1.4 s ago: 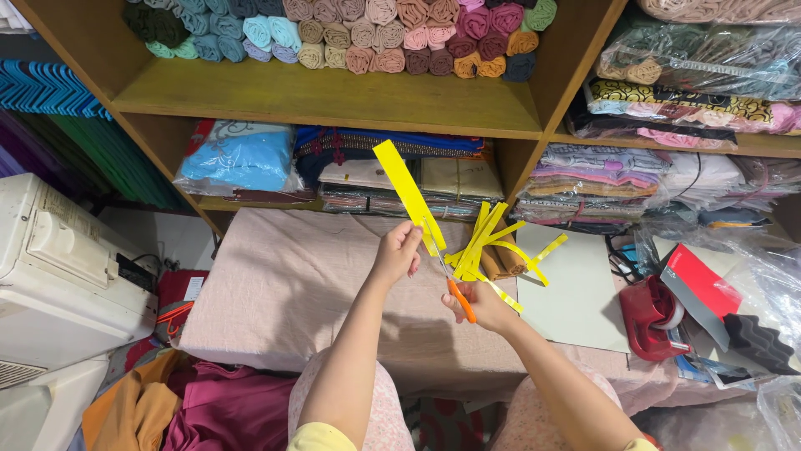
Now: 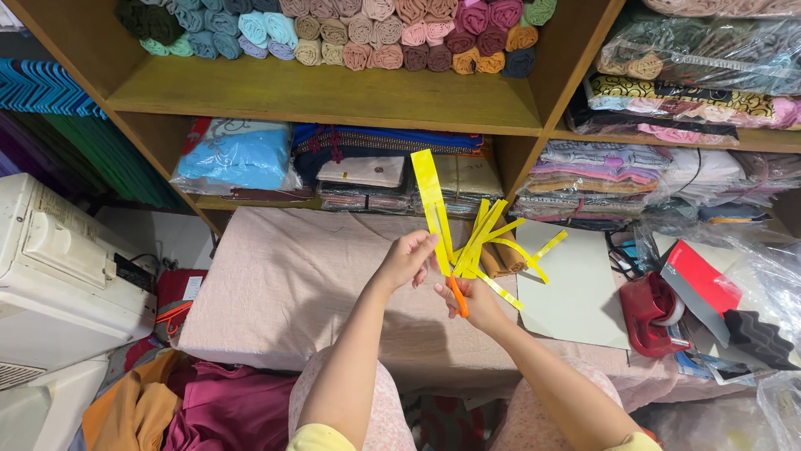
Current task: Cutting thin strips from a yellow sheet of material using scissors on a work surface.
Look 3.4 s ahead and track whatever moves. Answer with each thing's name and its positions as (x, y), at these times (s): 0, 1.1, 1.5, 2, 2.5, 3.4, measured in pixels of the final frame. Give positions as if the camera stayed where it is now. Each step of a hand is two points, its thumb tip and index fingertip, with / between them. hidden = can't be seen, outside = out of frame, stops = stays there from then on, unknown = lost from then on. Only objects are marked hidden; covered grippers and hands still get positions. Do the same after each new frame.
orange-handled scissors: (454, 288) (454, 290) (455, 294) (458, 298) (462, 297) (481, 261)
wide yellow strip: (432, 209) (436, 232) (443, 235) (445, 236) (452, 241) (447, 246)
left hand: (437, 235)/(440, 252) (434, 228)/(440, 244) (440, 235)/(445, 247) (447, 235)/(447, 254) (452, 244)/(449, 264) (448, 250)/(445, 252)
right hand: (434, 288)/(442, 305) (435, 291)/(436, 299) (437, 287)/(437, 294) (437, 287)/(439, 297) (439, 280)/(441, 293) (477, 287)/(478, 282)

